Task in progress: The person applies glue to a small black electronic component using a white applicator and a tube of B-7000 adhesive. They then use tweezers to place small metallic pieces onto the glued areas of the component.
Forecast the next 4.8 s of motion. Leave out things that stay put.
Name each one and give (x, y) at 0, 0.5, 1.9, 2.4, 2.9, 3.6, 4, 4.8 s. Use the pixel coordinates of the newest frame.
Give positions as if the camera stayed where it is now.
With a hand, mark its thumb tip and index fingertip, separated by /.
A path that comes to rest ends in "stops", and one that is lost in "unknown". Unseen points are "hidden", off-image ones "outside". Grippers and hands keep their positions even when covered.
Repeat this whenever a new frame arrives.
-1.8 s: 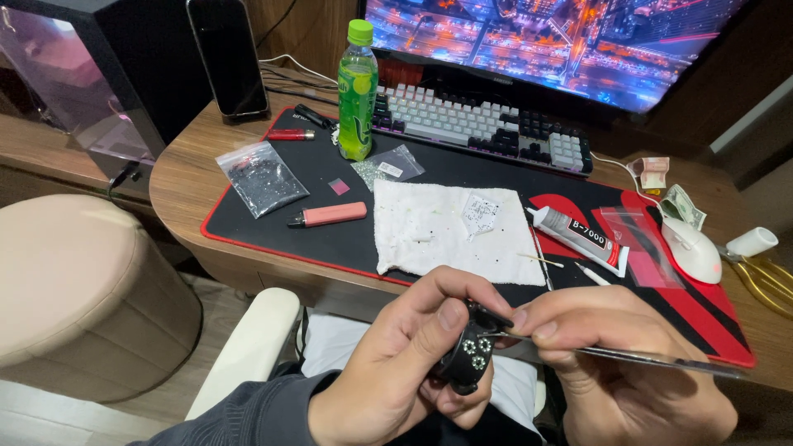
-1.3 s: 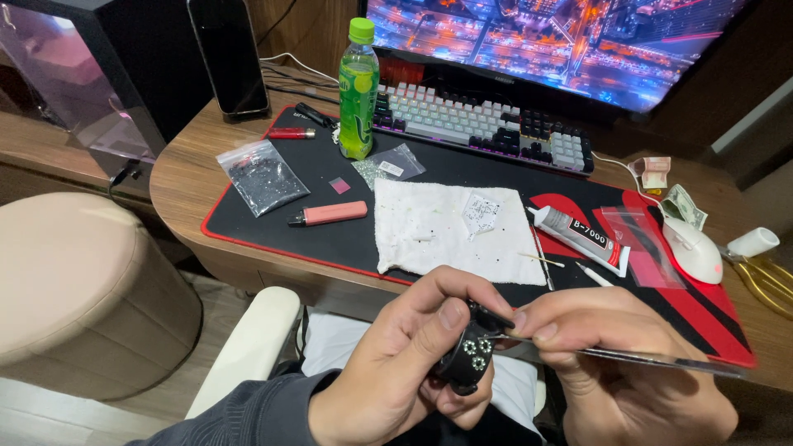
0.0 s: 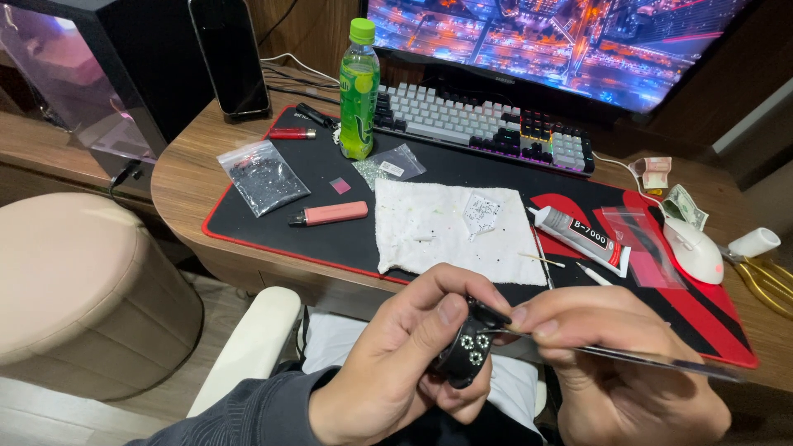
black hair claw clip with rhinestones: (468, 346) (468, 334) (465, 346) (465, 347) (465, 345) (469, 342) (468, 342) (430, 264)
curved metal tweezers: (617, 353) (610, 404) (568, 412) (575, 406) (572, 403) (593, 390) (589, 391) (529, 238)
left hand: (458, 303)/(495, 312) (464, 354)/(468, 309) (477, 374)/(474, 330) (476, 373)/(472, 328) (475, 369)/(473, 328) (474, 364)/(480, 324) (472, 364)/(478, 325) (435, 276)/(419, 266)
right hand: (553, 329)/(548, 332) (567, 385)/(528, 365) (531, 380)/(520, 388) (537, 384)/(531, 392) (537, 380)/(527, 384) (547, 365)/(544, 356) (537, 374)/(535, 359) (515, 243)/(502, 236)

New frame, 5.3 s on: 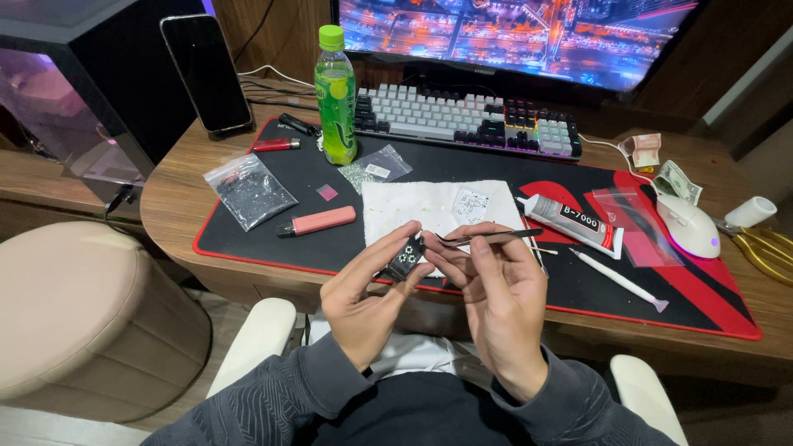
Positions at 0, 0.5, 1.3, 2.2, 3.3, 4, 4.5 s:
black hair claw clip with rhinestones: (405, 258) (426, 263) (425, 268) (413, 239) (322, 243) stops
curved metal tweezers: (488, 237) (508, 237) (507, 237) (505, 218) (425, 258) stops
left hand: (431, 268)/(408, 240) (418, 288)/(420, 249) (416, 285)/(414, 249) (420, 259)/(405, 215) (323, 264)/(342, 219) (371, 288)/(364, 263) (374, 278)/(373, 265)
right hand: (478, 243)/(463, 237) (499, 244)/(483, 236) (499, 244)/(483, 235) (497, 220)/(483, 220) (413, 268)/(413, 257) (410, 257)/(406, 259) (399, 256)/(399, 259)

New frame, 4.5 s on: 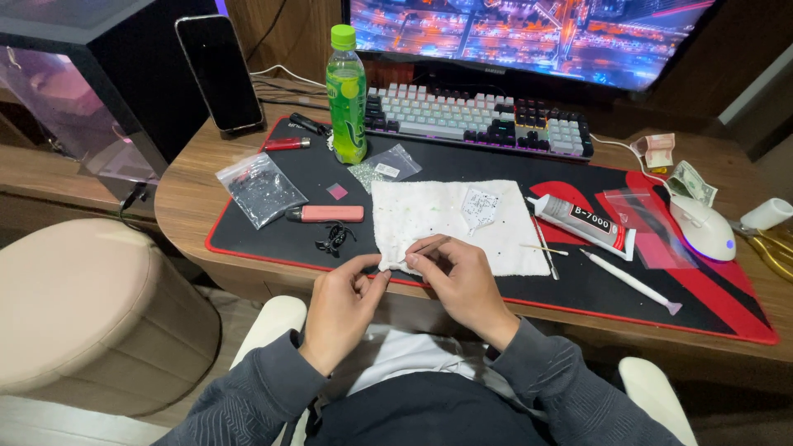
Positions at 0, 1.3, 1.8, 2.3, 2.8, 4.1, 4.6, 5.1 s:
curved metal tweezers: (429, 258) (422, 257) (422, 260) (433, 251) (435, 247) (444, 250) (453, 246) (452, 255)
left hand: (383, 275)/(382, 262) (384, 272)/(384, 264) (385, 273)/(384, 264) (383, 273)/(382, 266) (385, 277)/(376, 255) (401, 279)/(403, 271) (417, 280)/(415, 254) (422, 281)/(426, 272)
right hand: (408, 253)/(408, 255) (411, 263)/(404, 261) (411, 263)/(405, 261) (426, 255)/(417, 255) (425, 253)/(420, 247) (435, 251)/(429, 260) (453, 243)/(442, 258) (449, 247)/(437, 262)

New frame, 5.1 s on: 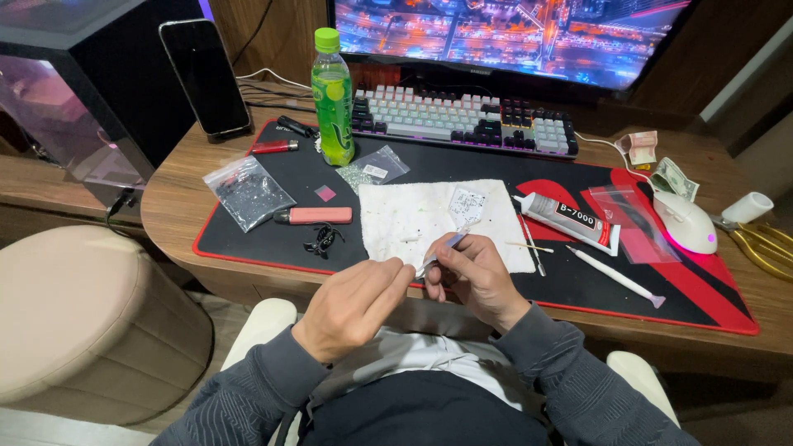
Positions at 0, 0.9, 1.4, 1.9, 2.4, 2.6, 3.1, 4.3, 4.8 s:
curved metal tweezers: (440, 254) (445, 258) (444, 259) (444, 258) (434, 256) (433, 257) (430, 258) stops
left hand: (409, 279)/(413, 270) (411, 284)/(423, 280) (411, 296)/(428, 283) (413, 295)/(423, 279) (400, 285)/(400, 292) (390, 284)/(398, 286) (382, 286)/(394, 286) (387, 275)/(392, 271) (375, 268)/(378, 266)
right hand: (437, 246)/(426, 261) (440, 244)/(433, 268) (442, 248)/(435, 272) (441, 254)/(437, 277) (424, 262)/(418, 269) (420, 261)/(412, 266) stops

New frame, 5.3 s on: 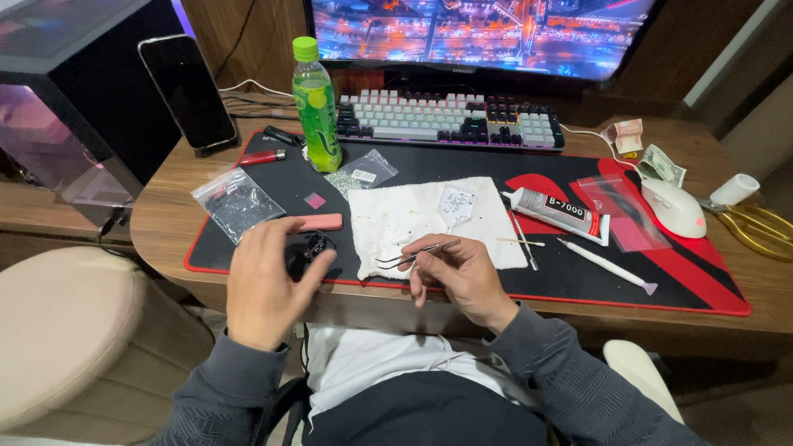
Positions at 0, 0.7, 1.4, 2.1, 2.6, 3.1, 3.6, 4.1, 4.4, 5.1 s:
black hair claw clip with rhinestones: (311, 251) (373, 206) (474, 206) (471, 202) (465, 208) (465, 202) (475, 188) (471, 184) (467, 185) (473, 193)
curved metal tweezers: (415, 253) (463, 212) (666, 205) (621, 227) (567, 251) (557, 238) (600, 185) (544, 173) (535, 174) (543, 178)
left hand: (333, 254)/(304, 224) (381, 235)/(346, 174) (425, 218)/(506, 183) (418, 185)/(507, 237) (446, 163)/(425, 265) (449, 165)/(478, 239) (483, 218)/(463, 144) (479, 213)/(467, 149) (469, 213)/(474, 145) (489, 231)/(478, 158)
right hand: (418, 255)/(403, 252) (469, 197)/(447, 214) (647, 199)/(641, 232) (528, 220)/(602, 251) (477, 250)/(561, 277) (468, 244)/(553, 260) (530, 200)/(584, 214) (485, 210)/(515, 208) (481, 208)/(528, 208) (501, 212)/(533, 214)

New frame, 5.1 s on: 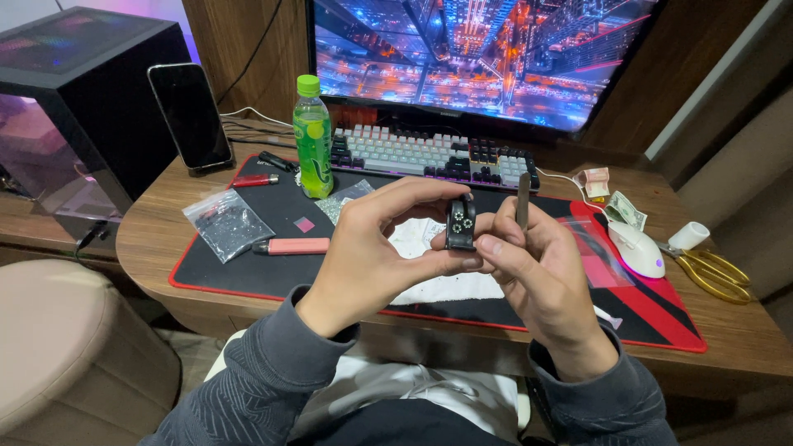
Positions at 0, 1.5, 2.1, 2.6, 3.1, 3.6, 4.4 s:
black hair claw clip with rhinestones: (460, 223) (481, 247) (486, 259) stops
curved metal tweezers: (522, 213) (595, 263) (593, 292) (585, 292) (583, 295) (583, 295) (584, 302)
left hand: (474, 257)/(465, 192) (503, 295)/(492, 211) (505, 300)/(498, 218) stops
right hand: (484, 241)/(513, 245) (553, 252)/(536, 249) (544, 270)/(530, 271) (541, 273)/(529, 269) (536, 277)/(522, 268) stops

